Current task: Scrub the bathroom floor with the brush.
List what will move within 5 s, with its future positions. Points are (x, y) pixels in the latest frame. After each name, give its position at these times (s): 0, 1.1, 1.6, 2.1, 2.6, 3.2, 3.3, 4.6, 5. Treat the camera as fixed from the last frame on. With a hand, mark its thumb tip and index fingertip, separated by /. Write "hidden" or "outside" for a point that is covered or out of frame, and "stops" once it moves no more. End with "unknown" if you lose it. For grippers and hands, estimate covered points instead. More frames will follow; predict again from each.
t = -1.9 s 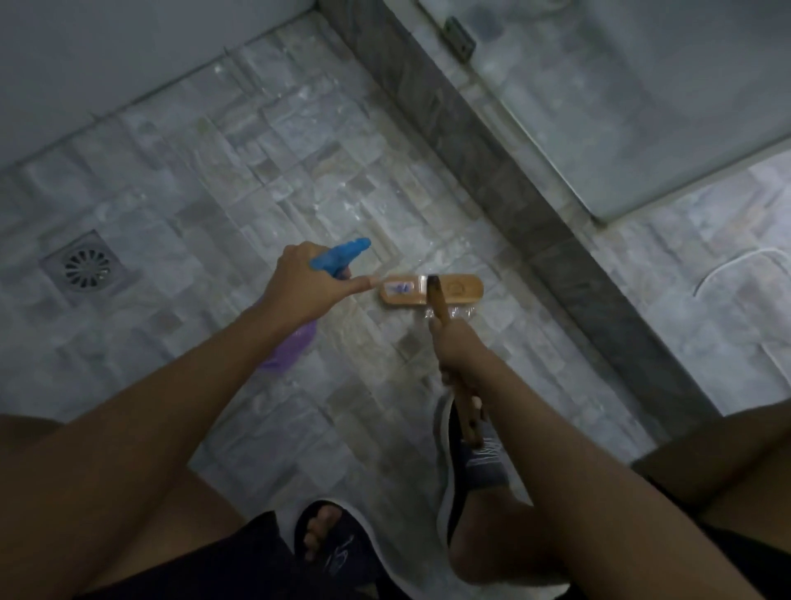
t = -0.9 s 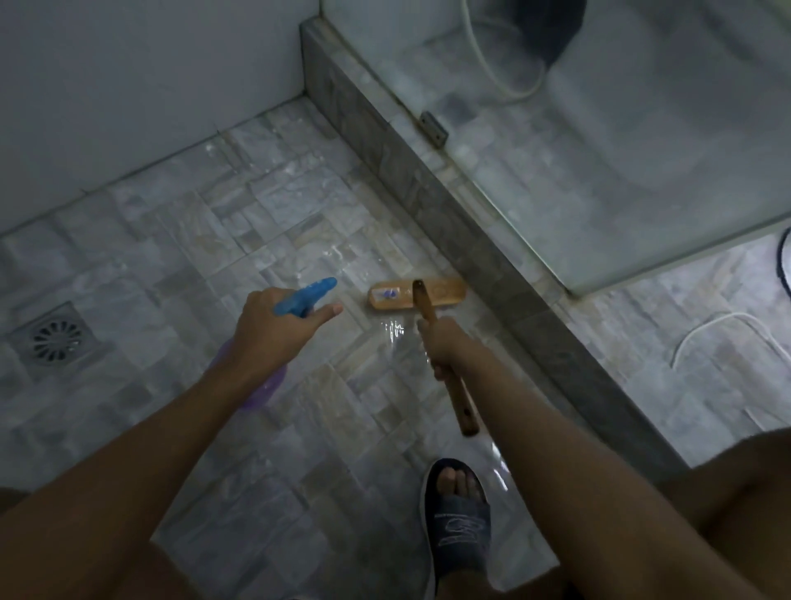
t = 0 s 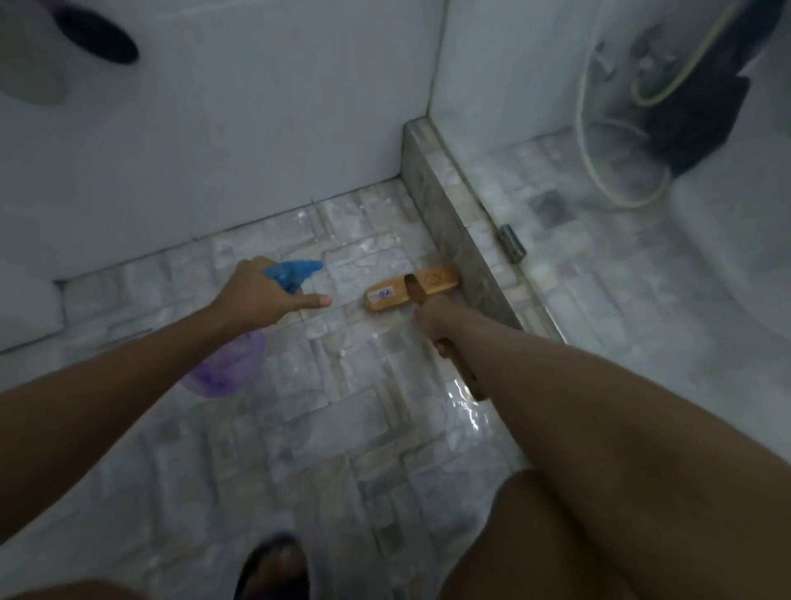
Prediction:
wooden scrub brush: (415, 291) (365, 352) (316, 347) (330, 308) (419, 316) (392, 248) (378, 221) (346, 208) (338, 218)
purple spray bottle with blue nozzle: (230, 361) (192, 449) (189, 450) (220, 422) (240, 349) (263, 349) (257, 348) (249, 337) (246, 337)
left hand: (329, 294)/(321, 260) (249, 363)/(223, 387) (232, 364)/(212, 372) (246, 326)/(235, 354) (327, 290)/(307, 314) (283, 264)/(275, 285) (275, 263)/(269, 284) (273, 251)/(272, 262) (265, 250)/(263, 258)
right hand: (428, 327)/(429, 338) (383, 377)/(396, 384) (335, 371)/(352, 377) (343, 328)/(356, 336) (429, 336)/(438, 353) (408, 280)/(399, 282) (394, 253)/(389, 257) (356, 229)/(363, 244) (346, 234)/(355, 248)

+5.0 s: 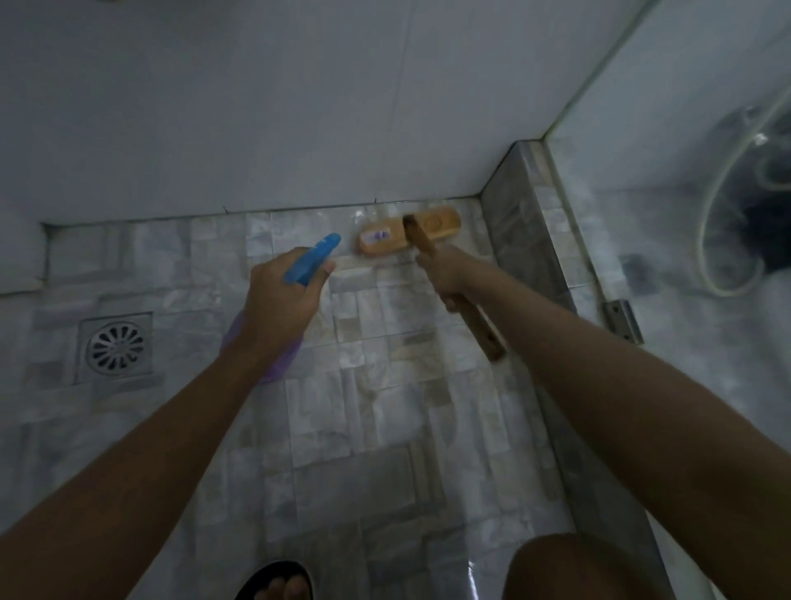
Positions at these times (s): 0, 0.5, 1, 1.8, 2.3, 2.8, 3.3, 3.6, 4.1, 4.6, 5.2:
wooden scrub brush: (415, 233) (405, 253) (447, 229) (306, 218) (349, 211) (330, 214) (336, 219) (422, 216) (421, 215) (447, 232) (401, 212)
purple spray bottle with blue nozzle: (281, 361) (274, 360) (197, 378) (181, 387) (178, 391) (179, 392) (168, 393) (168, 393) (184, 390) (228, 334) (220, 329)
left hand: (330, 259)/(321, 264) (303, 252)/(298, 253) (245, 263)/(220, 271) (232, 273)/(211, 281) (223, 275)/(204, 281) (219, 278)/(201, 281) (200, 282)/(183, 291) (204, 287)/(188, 283) (229, 276)/(220, 284) (289, 230)/(268, 250) (266, 222)/(243, 238)
right hand: (420, 254)/(424, 273) (413, 280)/(417, 300) (448, 260)/(442, 267) (313, 252)/(311, 267) (357, 244)/(354, 258) (340, 251)/(337, 264) (345, 249)/(347, 262) (419, 249)/(415, 261) (423, 249)/(420, 261) (445, 248)/(445, 270) (407, 241)/(410, 246)

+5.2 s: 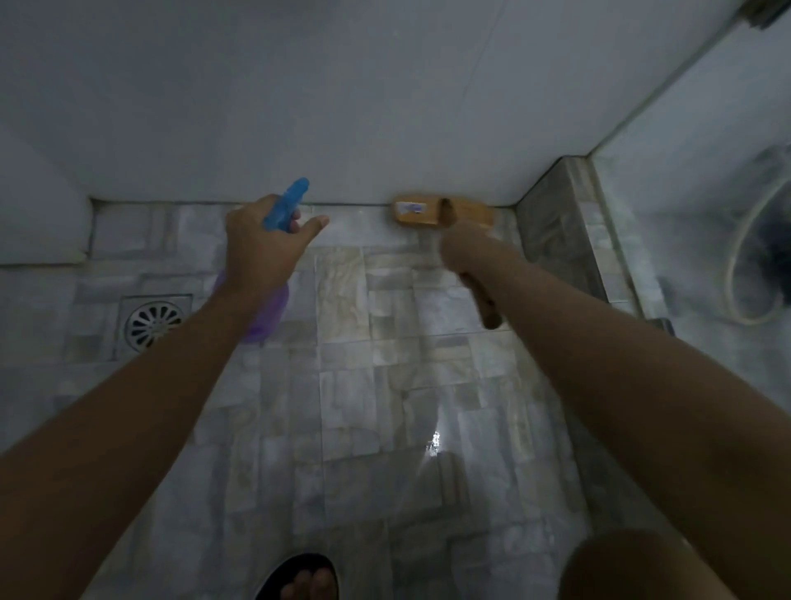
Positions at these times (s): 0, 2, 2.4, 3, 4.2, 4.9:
wooden scrub brush: (446, 215) (489, 222) (496, 252) (497, 248) (389, 306) (383, 280)
purple spray bottle with blue nozzle: (267, 315) (353, 342) (350, 341) (343, 360) (132, 533) (186, 405)
left hand: (323, 214)/(296, 228) (431, 261)/(404, 267) (423, 256)/(402, 260) (423, 289)/(399, 271) (209, 398)/(173, 410) (262, 312)/(239, 299)
right hand: (451, 244)/(451, 250) (495, 260)/(496, 261) (503, 289)/(501, 292) (499, 286)/(494, 295) (400, 346)/(402, 339) (385, 330)/(391, 326)

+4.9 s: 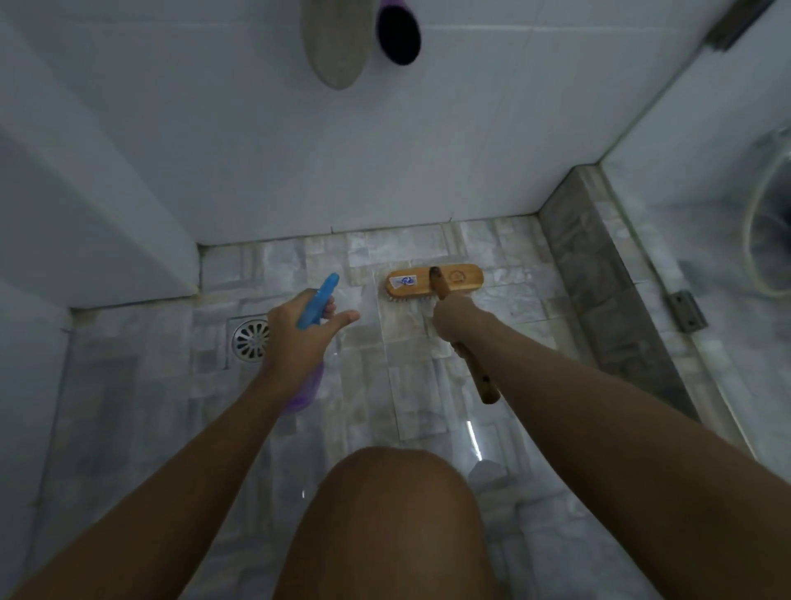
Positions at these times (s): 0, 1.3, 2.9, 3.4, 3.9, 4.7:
wooden scrub brush: (439, 283) (457, 295) hidden hidden (514, 218) (336, 247)
purple spray bottle with blue nozzle: (305, 387) (314, 368) (382, 316) (381, 315) (387, 316) (256, 368)
left hand: (355, 312)/(334, 305) (364, 289)/(341, 297) (416, 232)/(400, 255) (414, 230)/(400, 251) (444, 251)/(423, 267) (269, 270)/(259, 300)
right hand: (445, 323)/(447, 321) (471, 314)/(477, 320) unknown

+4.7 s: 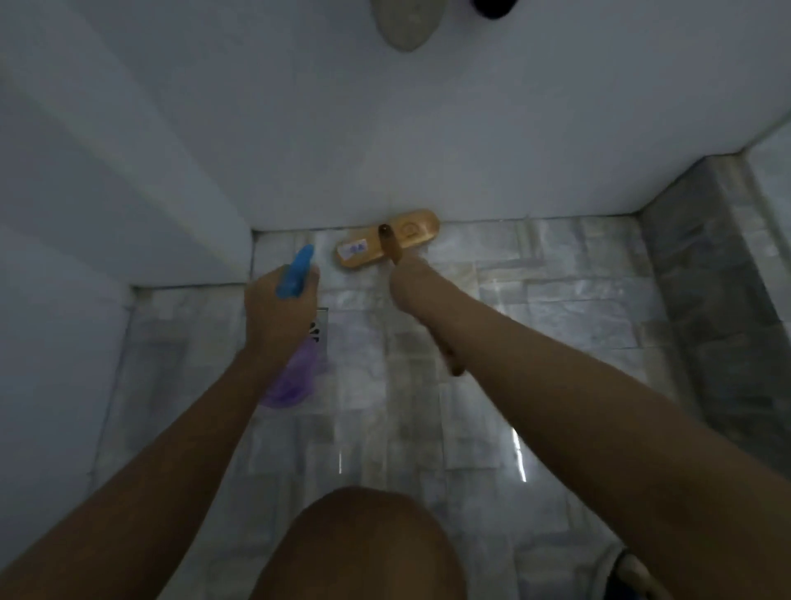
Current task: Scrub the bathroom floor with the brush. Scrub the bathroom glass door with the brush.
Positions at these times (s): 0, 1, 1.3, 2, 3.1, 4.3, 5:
wooden scrub brush: (391, 242) (325, 293) (300, 300) (349, 357) (417, 318) hidden hidden
purple spray bottle with blue nozzle: (294, 374) (182, 466) (174, 468) (173, 471) (286, 399) hidden hidden
left hand: (315, 267)/(302, 299) (187, 338)/(187, 378) (161, 342)/(176, 357) (150, 350)/(167, 364) (275, 288)/(282, 306) unknown
right hand: (398, 263)/(398, 255) (349, 314)/(357, 312) (328, 320)/(335, 319) (367, 390)/(380, 385) (425, 368)/(432, 375) unknown

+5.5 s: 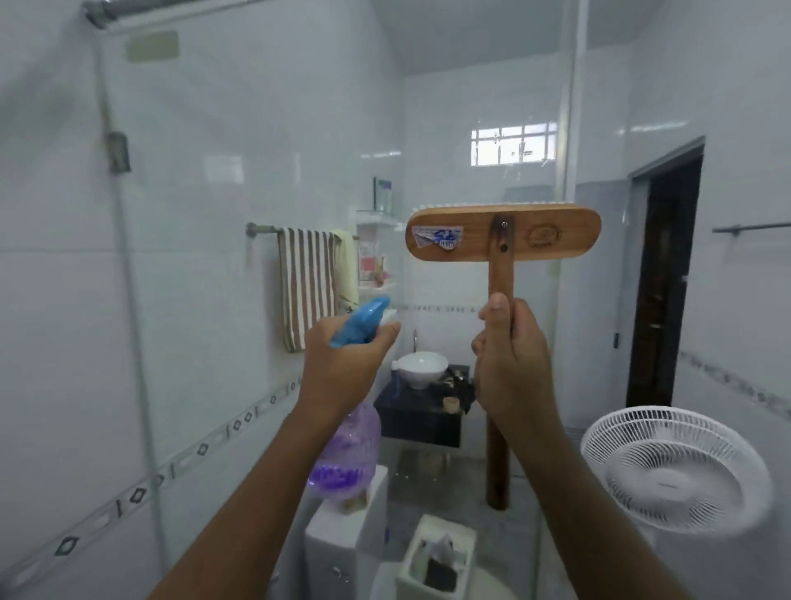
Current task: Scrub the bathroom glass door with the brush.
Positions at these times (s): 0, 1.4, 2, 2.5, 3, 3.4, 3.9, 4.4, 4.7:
wooden scrub brush: (502, 250) (462, 237) (435, 368) (447, 342) (469, 262) (466, 207) (450, 291) (416, 252) (377, 161)
purple spray bottle with blue nozzle: (347, 445) (314, 443) (303, 457) (315, 456) (329, 458) (335, 456) (339, 459) (285, 436) (230, 416)
left hand: (393, 319)/(380, 332) (369, 290)/(355, 306) (350, 317)/(331, 325) (362, 321)/(341, 328) (378, 318)/(358, 323) (376, 310)/(359, 320) (371, 299)/(358, 314) (318, 286)/(305, 309) (264, 267)/(263, 283)
right hand: (496, 297)/(474, 317) (458, 281)/(448, 303) (422, 410)/(417, 419) (437, 380)/(433, 393) (462, 293)/(456, 319) (458, 232)/(453, 259) (443, 324)/(436, 342) (411, 279)/(408, 305) (371, 183)/(373, 220)

